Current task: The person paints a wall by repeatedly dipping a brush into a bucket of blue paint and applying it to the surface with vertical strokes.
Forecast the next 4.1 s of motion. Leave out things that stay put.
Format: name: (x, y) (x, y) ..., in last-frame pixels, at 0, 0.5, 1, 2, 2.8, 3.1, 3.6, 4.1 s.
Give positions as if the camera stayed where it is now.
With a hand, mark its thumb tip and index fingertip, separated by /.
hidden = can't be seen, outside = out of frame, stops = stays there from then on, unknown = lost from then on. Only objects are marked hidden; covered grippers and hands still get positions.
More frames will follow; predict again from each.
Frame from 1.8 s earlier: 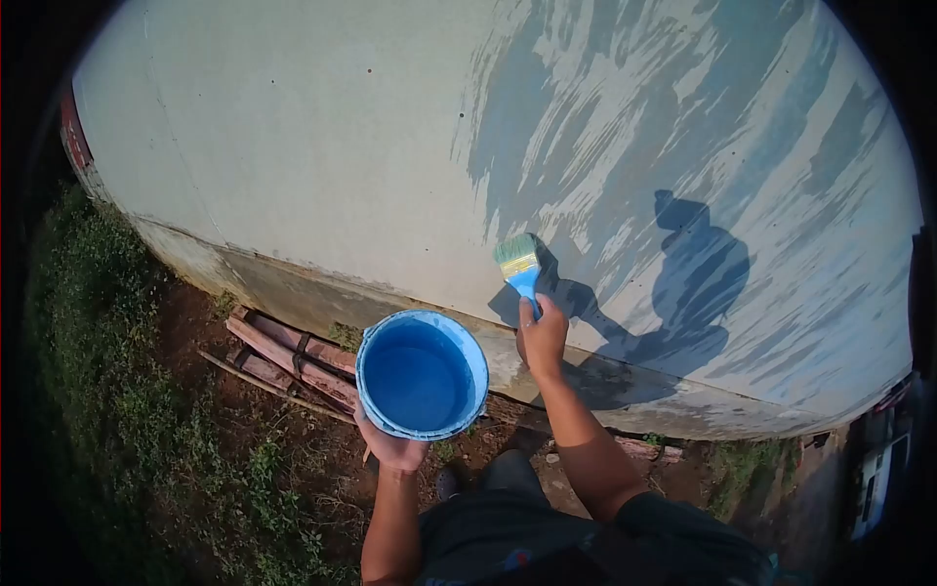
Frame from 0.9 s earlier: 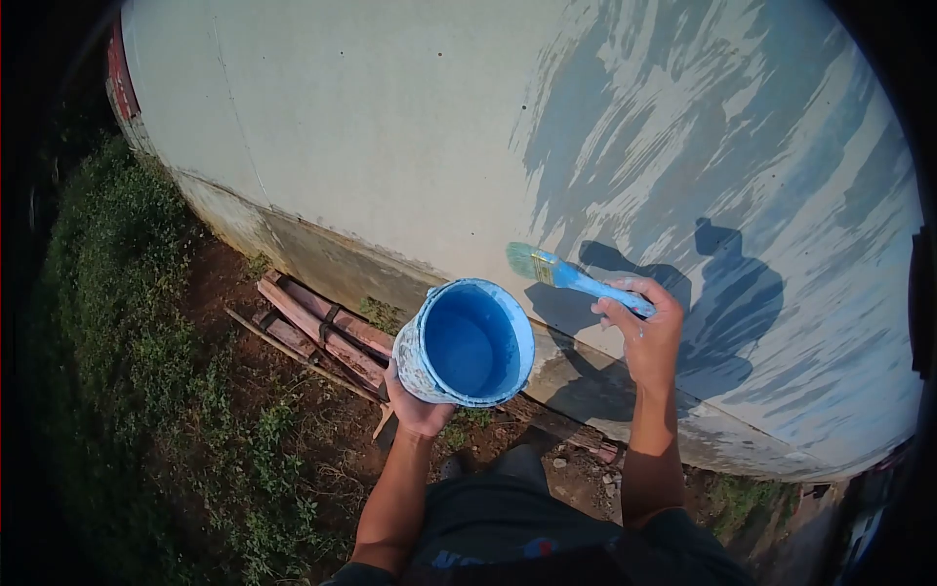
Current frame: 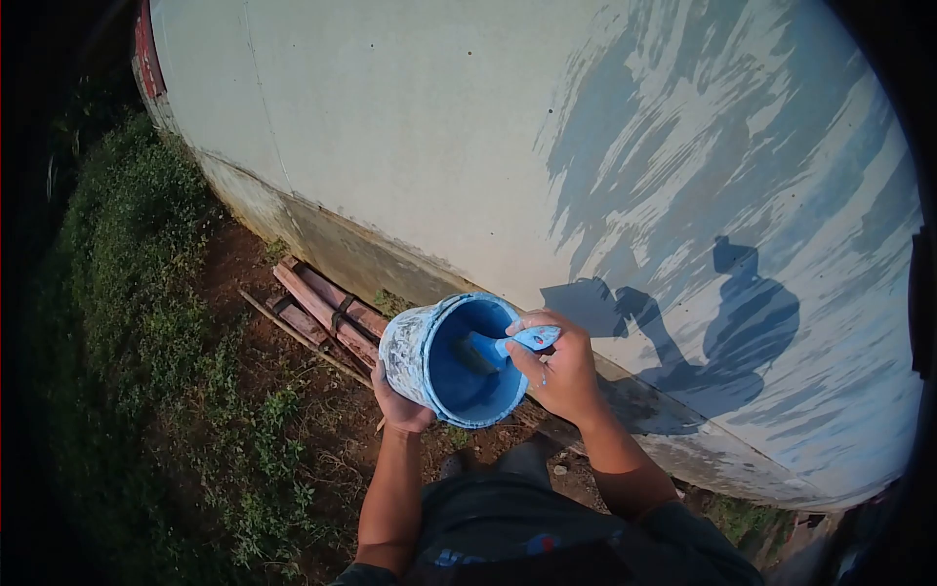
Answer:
paint-splattered plastic bucket: (457, 360) (461, 348) (469, 338) (479, 352) (470, 346) (476, 343) (492, 336) (440, 371)
paintbrush with blue handle: (495, 349) (516, 333) (517, 334) (532, 353) (503, 353) (525, 311) (556, 246) (529, 210)
left hand: (374, 360)/(415, 330) (384, 355)/(427, 329) (400, 349)/(450, 328) (409, 358)/(465, 341) (405, 353)/(455, 336) (413, 349)/(456, 334) (433, 339)/(468, 323) (379, 383)/(414, 360)
right hand: (510, 344)/(515, 331) (539, 350)/(549, 338) (524, 367)/(531, 358) (555, 361)/(563, 341) (514, 375)/(517, 362) (543, 326)/(554, 310) (570, 256)/(573, 245) (539, 215)/(545, 205)

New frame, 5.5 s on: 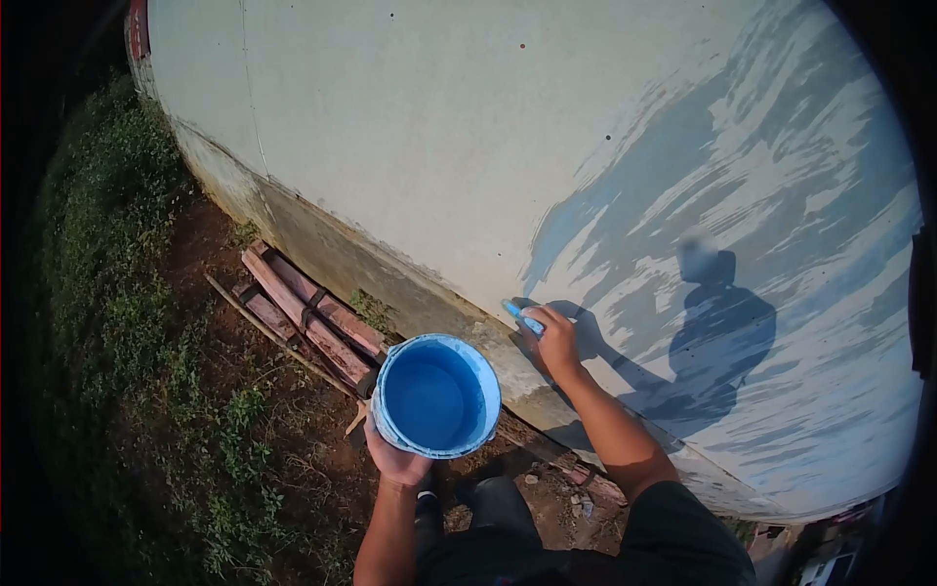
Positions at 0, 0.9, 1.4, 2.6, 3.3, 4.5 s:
paint-splattered plastic bucket: (436, 397) (456, 401) (462, 404) (519, 473) (555, 482) (614, 478)
paintbrush with blue handle: (521, 315) (597, 316) (589, 305) (602, 371) (689, 420) (691, 497)
left hand: (370, 405)/(407, 378) (390, 408)/(428, 384) (391, 406)/(432, 383) (458, 491)/(492, 460) (502, 512)/(535, 477) (562, 505)/(597, 470)
right hand: (523, 320)/(527, 311) (592, 333)/(599, 324) (588, 322)/(595, 314) (597, 383)/(601, 376) (697, 426)/(704, 415) (686, 505)/(700, 502)

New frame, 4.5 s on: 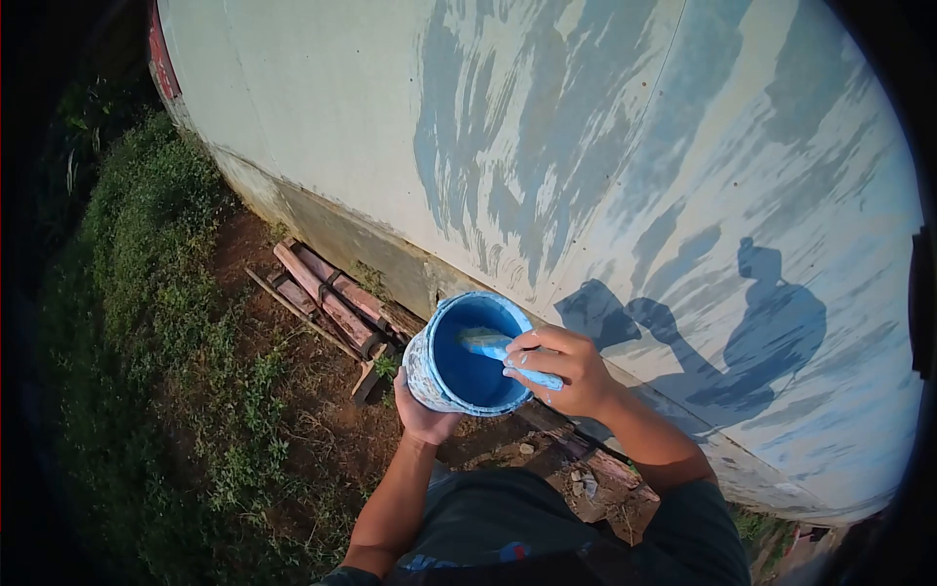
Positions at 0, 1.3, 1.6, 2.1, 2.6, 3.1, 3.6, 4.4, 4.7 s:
paint-splattered plastic bucket: (467, 355) (471, 349) (464, 350) (432, 369) (416, 369) (430, 375) (439, 380) (430, 379) (426, 372)
paintbrush with blue handle: (505, 355) (531, 291) (518, 274) (502, 306) (512, 300) (540, 299) (544, 290) (505, 302) (492, 287)
left hand: (400, 364)/(445, 341) (413, 352)/(450, 338) (412, 355)/(444, 341) (380, 379)/(409, 362) (367, 380)/(395, 362) (377, 380)/(409, 364) (384, 383)/(417, 369) (375, 384)/(410, 369) (370, 378)/(403, 363)
right hand: (511, 372)/(516, 362) (560, 288)/(564, 286) (522, 283)/(527, 279) (503, 317)/(503, 310) (511, 308)/(514, 303) (533, 313)/(535, 306) (536, 307)/(538, 301) (512, 314)/(505, 304) (501, 299)/(496, 290)

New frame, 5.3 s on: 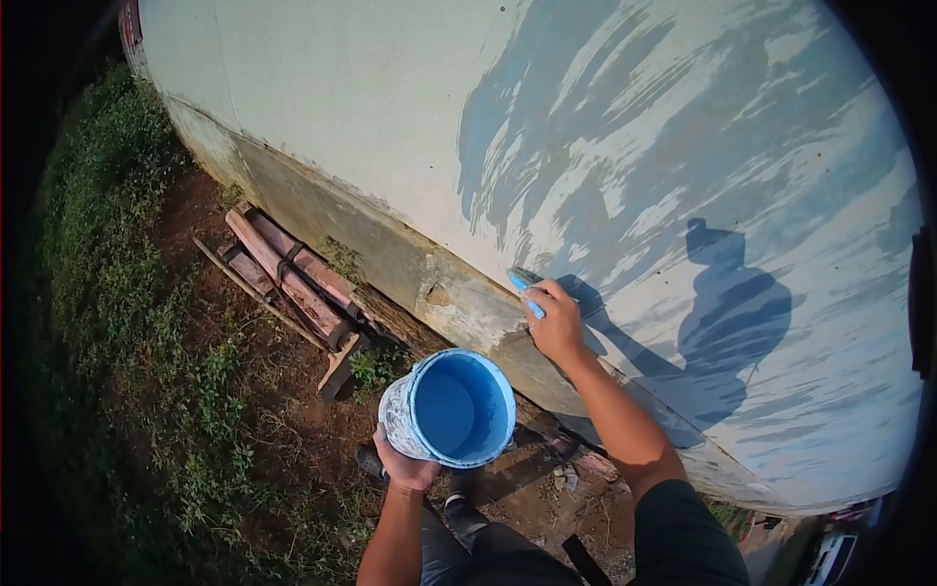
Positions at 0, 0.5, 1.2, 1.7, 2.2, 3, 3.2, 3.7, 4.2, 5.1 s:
paint-splattered plastic bucket: (448, 409) (430, 403) (405, 395) (387, 342) (383, 294) (388, 289) (367, 301) (299, 300) (249, 309) (239, 270)
paintbrush with blue handle: (526, 292) (521, 285) (528, 250) (536, 223) (544, 218) (582, 167) (522, 185) hidden (130, 308) (97, 259)
right hand: (530, 301)/(531, 290) (525, 295)/(524, 285) (531, 265)/(531, 250) (537, 236)/(539, 223) (529, 248)/(521, 238) (555, 199)/(558, 196) (514, 194)/(513, 188) unknown

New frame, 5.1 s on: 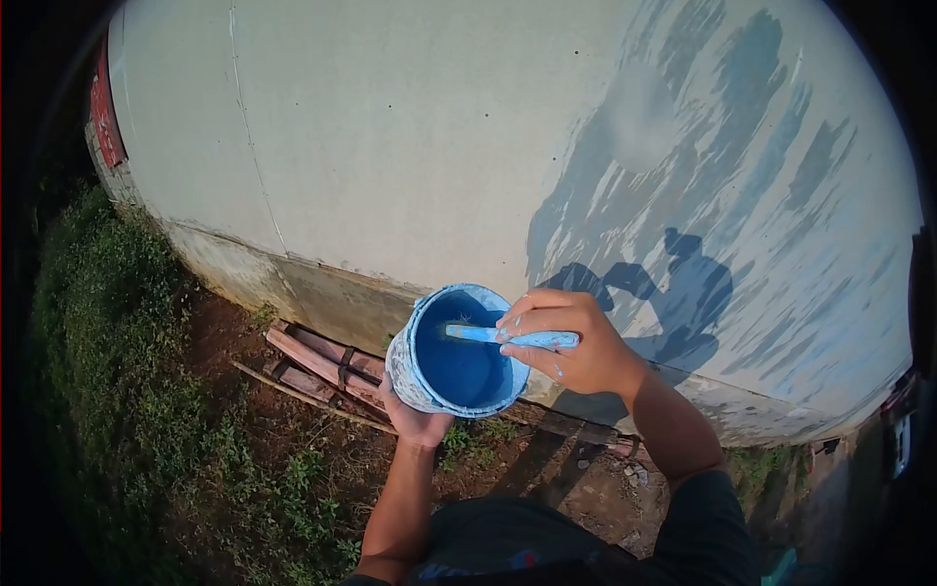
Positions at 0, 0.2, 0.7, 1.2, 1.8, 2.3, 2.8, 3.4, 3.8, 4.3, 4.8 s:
paint-splattered plastic bucket: (457, 352) (460, 351) (493, 330) (574, 286) (541, 198) (500, 137) (426, 125) (343, 177) (320, 198) (327, 214) (326, 215)
paintbrush with blue handle: (495, 335) (503, 328) (549, 314) (703, 219) (647, 80) outside outside outside (381, 20) outside (394, 156)
left hand: (382, 370)/(422, 340) (390, 365)/(432, 339) (416, 338)/(476, 322) (479, 286)/(562, 282) (451, 209)/(527, 197) (425, 158)/(486, 139) (360, 156)/(419, 129) (280, 212)/(333, 181) (264, 231)/(312, 201) (265, 239)/(316, 218) (271, 238)/(318, 215)
right hand: (509, 347)/(508, 329) (526, 348)/(528, 331) (561, 352)/(561, 324) (703, 245)/(715, 217) (653, 110)/(652, 82) outside outside outside (385, 34)/(383, 30) outside (402, 166)/(401, 162)

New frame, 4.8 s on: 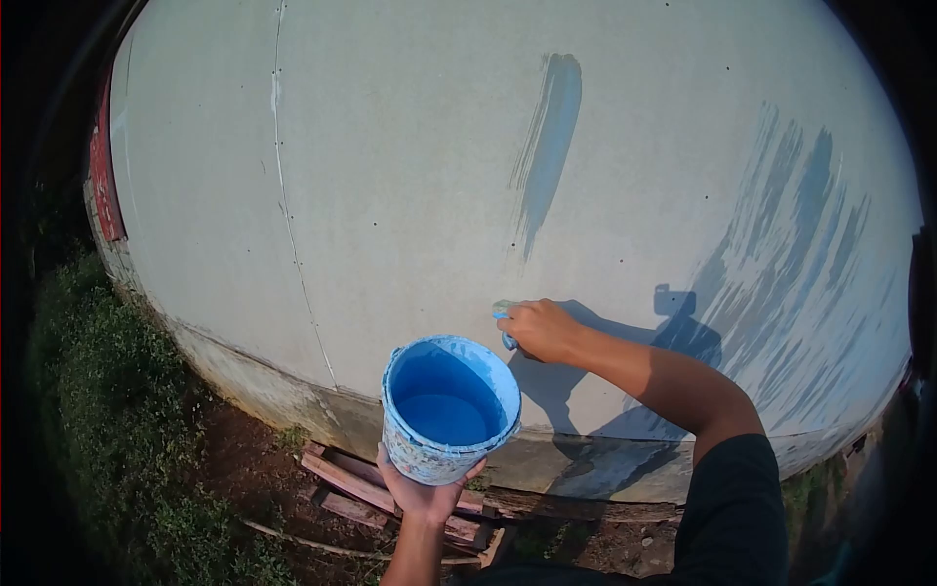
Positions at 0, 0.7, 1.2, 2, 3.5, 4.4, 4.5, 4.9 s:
paint-splattered plastic bucket: (447, 409) (446, 415) (423, 424) (386, 439) hidden (466, 262) stops
paintbrush with blue handle: (505, 322) (501, 285) (470, 364) (397, 434) (543, 206) (517, 109) (533, 51) outside
left hand: (377, 440)/(431, 406) (376, 445)/(426, 413) (358, 450)/(395, 417) (320, 465)/(354, 429) unknown
right hand: (516, 335)/(514, 330) (507, 311)/(509, 304) (469, 363)/(472, 344) (386, 446)/(406, 431) (531, 234)/(544, 197) (497, 128)/(526, 97) (513, 62)/(543, 37) outside

